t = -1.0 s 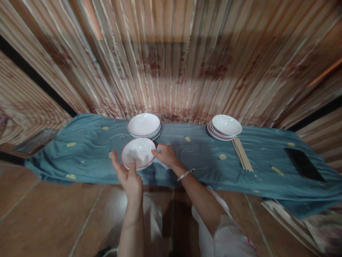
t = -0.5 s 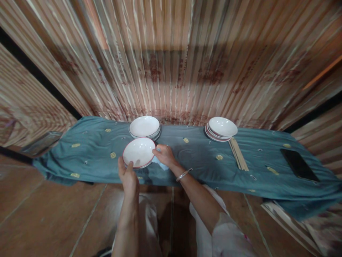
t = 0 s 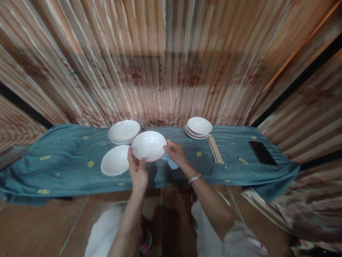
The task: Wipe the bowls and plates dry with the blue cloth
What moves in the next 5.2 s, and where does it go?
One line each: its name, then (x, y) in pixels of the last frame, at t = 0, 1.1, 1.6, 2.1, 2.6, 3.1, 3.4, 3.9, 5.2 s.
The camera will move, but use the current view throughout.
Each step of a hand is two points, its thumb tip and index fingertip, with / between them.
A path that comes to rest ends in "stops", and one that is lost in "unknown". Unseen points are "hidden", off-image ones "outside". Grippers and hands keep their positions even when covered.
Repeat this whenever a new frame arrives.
white bowl with red rim: (149, 146) (172, 153) stops
light blue cloth: (170, 161) (197, 161) (168, 152) (166, 152) (171, 143) (176, 148) (178, 153) (172, 164) (176, 142)
left hand: (145, 157)/(130, 146) (165, 162)/(158, 149) (164, 161)/(158, 149) (163, 161)/(160, 150) stops
right hand: (164, 147)/(167, 152) (186, 149)/(190, 156) (175, 146)/(172, 140) (166, 159)/(160, 156) (169, 152)/(165, 148) (177, 153)/(177, 155) (177, 156)/(178, 159) (168, 162)/(164, 158) (174, 149)/(171, 144)

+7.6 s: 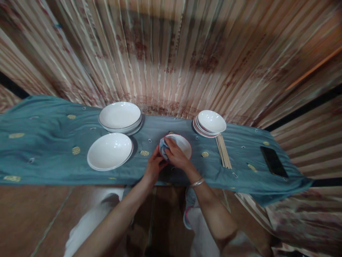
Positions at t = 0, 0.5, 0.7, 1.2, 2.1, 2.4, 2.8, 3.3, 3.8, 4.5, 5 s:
light blue cloth: (164, 147) (166, 157) (172, 158) (183, 154) (178, 136) (166, 139) (169, 155) (170, 144) (177, 149) (167, 150) (174, 141)
right hand: (165, 149)/(162, 138) (165, 153)/(156, 151) (171, 161)/(163, 163) (188, 164)/(182, 166) (181, 141)/(175, 136) (167, 146)/(162, 139) (168, 161)/(170, 166) (169, 151)/(166, 148) (180, 155)/(180, 159) (168, 156)/(164, 157) (171, 151)/(171, 143)

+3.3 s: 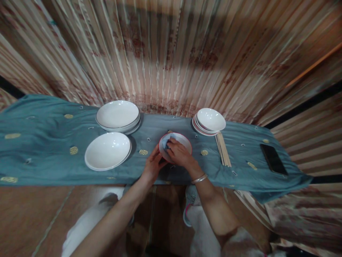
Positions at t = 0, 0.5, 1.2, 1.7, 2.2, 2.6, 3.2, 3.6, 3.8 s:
light blue cloth: (168, 143) (176, 148) (166, 149) (173, 140) (181, 147) (177, 158) (164, 148) (173, 136) (180, 138)
right hand: (168, 150)/(165, 147) (179, 153)/(179, 157) (167, 155)/(163, 156) (170, 150)/(170, 142) (182, 151)/(183, 154) (175, 157)/(173, 161) (165, 148)/(159, 140) (177, 141)/(174, 134) (184, 142)/(181, 136)

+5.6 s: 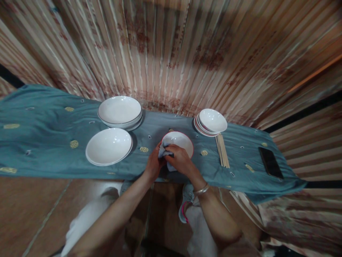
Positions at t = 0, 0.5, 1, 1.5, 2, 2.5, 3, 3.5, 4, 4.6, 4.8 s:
light blue cloth: (166, 154) (164, 143) (164, 149) (167, 140) (182, 144) (174, 149) (167, 138) (165, 155) (187, 161) (186, 145) (181, 143)
right hand: (166, 155)/(162, 154) (164, 148)/(159, 140) (167, 152)/(157, 145) (171, 141)/(167, 133) (186, 140)/(184, 139) (180, 152)/(177, 154) (165, 146)/(163, 138) (167, 155)/(164, 161) (184, 156)/(188, 166) (190, 142)/(188, 148) (186, 140)/(183, 142)

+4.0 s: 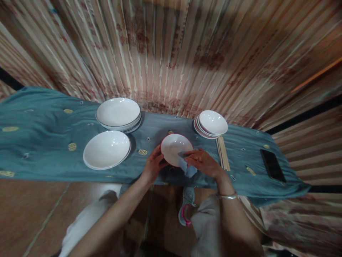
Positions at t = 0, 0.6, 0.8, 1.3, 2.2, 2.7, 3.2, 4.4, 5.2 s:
light blue cloth: (186, 165) (186, 148) (180, 145) (173, 140) (174, 160) (176, 161) (179, 151) (179, 137) (187, 160)
right hand: (183, 159)/(187, 169) (190, 145)/(187, 150) (186, 142)/(182, 145) (169, 148)/(166, 142) (175, 167)/(172, 167) (178, 166)/(176, 169) (181, 154)/(179, 155) (181, 142)/(179, 134) (190, 161)/(188, 165)

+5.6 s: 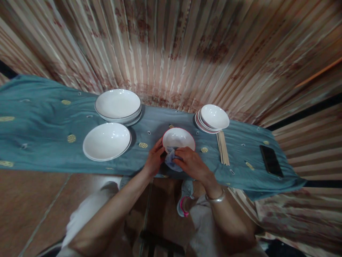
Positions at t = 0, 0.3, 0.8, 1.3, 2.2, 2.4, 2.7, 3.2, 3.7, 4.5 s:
light blue cloth: (172, 158) (166, 154) (165, 142) (177, 141) (193, 151) (202, 140) (205, 139) (206, 137) (179, 137) (179, 136)
left hand: (167, 146)/(166, 137) (161, 140)/(166, 138) (161, 141)/(166, 139) (164, 141)/(167, 137) (169, 144)/(164, 136) (173, 149)/(168, 136) (181, 161)/(186, 161) (181, 147)/(182, 149) (170, 140)/(169, 141) (168, 139)/(169, 140)
right hand: (174, 159)/(173, 160) (165, 151)/(166, 153) (166, 137)/(168, 138) (180, 142)/(179, 142) (192, 144)/(190, 147) (202, 137)/(197, 138) (206, 135)/(200, 135) (209, 134)/(204, 135) (180, 143)/(177, 130) (181, 132)/(179, 123)

